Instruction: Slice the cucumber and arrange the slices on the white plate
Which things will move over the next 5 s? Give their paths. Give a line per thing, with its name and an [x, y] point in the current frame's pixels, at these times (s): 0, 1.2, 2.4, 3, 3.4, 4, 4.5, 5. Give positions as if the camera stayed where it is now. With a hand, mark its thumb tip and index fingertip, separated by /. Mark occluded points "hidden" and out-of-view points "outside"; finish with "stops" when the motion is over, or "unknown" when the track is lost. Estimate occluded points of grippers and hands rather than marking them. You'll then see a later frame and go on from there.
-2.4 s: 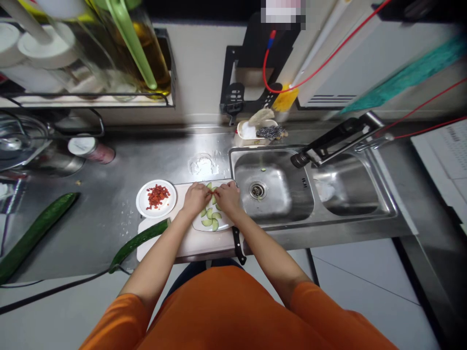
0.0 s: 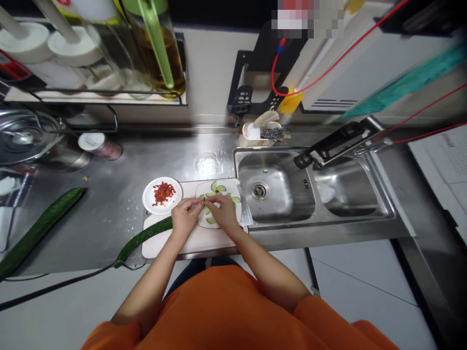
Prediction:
left hand: [201, 202]/[202, 202] [217, 204]/[220, 201] [230, 202]/[230, 204] [174, 197]/[175, 197] [173, 193]/[173, 194] [207, 213]/[209, 213] [216, 218]/[217, 219] [216, 218]/[217, 218]
right hand: [206, 200]/[204, 201] [233, 204]/[233, 206] [234, 203]/[235, 207] [228, 208]/[228, 210] [223, 210]/[223, 212] [224, 213]/[223, 213] [221, 217]/[220, 217] [220, 216]/[219, 218]

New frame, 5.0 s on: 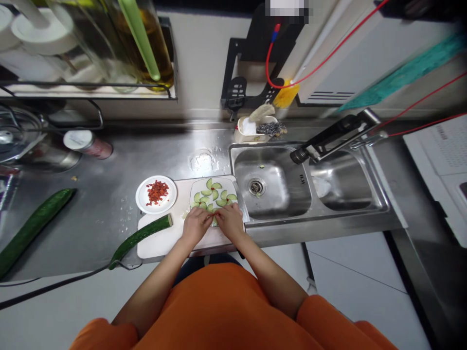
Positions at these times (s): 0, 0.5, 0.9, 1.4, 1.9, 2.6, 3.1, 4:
left hand: [212, 216]/[213, 216] [212, 216]/[212, 215] [211, 216]/[212, 216] [209, 217]/[210, 216] [190, 228]/[189, 225] [199, 220]/[195, 216] [200, 220]/[197, 216] [195, 223]/[192, 217]
right hand: [216, 214]/[215, 215] [216, 214]/[215, 216] [217, 214]/[216, 215] [219, 215]/[218, 216] [239, 220]/[234, 214] [238, 222]/[234, 214] [239, 221]/[232, 217] [232, 219]/[233, 213]

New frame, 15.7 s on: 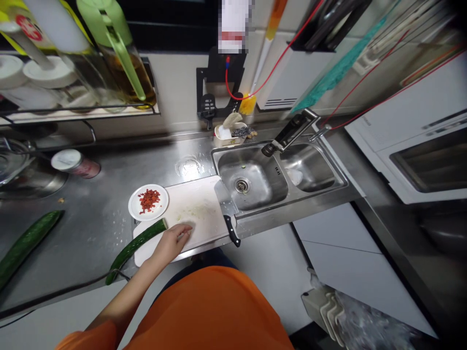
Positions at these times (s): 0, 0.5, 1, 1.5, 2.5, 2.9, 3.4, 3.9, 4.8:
empty white square plate: hidden hidden hidden [207, 166] [188, 162] stops
cucumber with a cut end: [134, 246] [134, 246] [134, 246] [134, 246] [134, 246] [132, 245] [178, 228] [173, 229] [172, 232]
black-handled kitchen knife: [227, 216] [227, 216] [227, 216] [227, 216] [227, 216] [227, 216] [224, 207] [225, 204] [207, 210]
left hand: [188, 232]/[192, 230] [188, 232]/[191, 230] [184, 228]/[188, 226] [175, 225]/[179, 222] [164, 224]/[165, 220] [157, 233]/[156, 223] [197, 217]/[197, 207] [195, 216]/[194, 205] [195, 220]/[197, 209]

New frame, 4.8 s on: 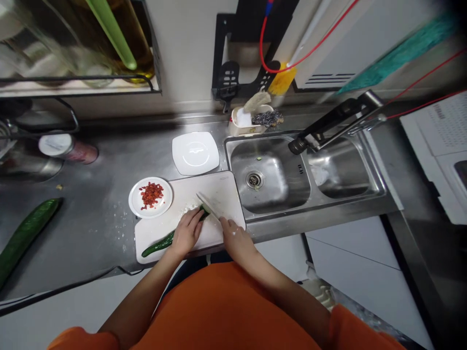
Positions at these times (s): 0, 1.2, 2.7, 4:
black-handled kitchen knife: [215, 214] [217, 225] [213, 218] [218, 226]
right hand: [229, 230]/[220, 219] [236, 247]/[224, 234] [228, 235]/[219, 229] [236, 247]/[225, 238]

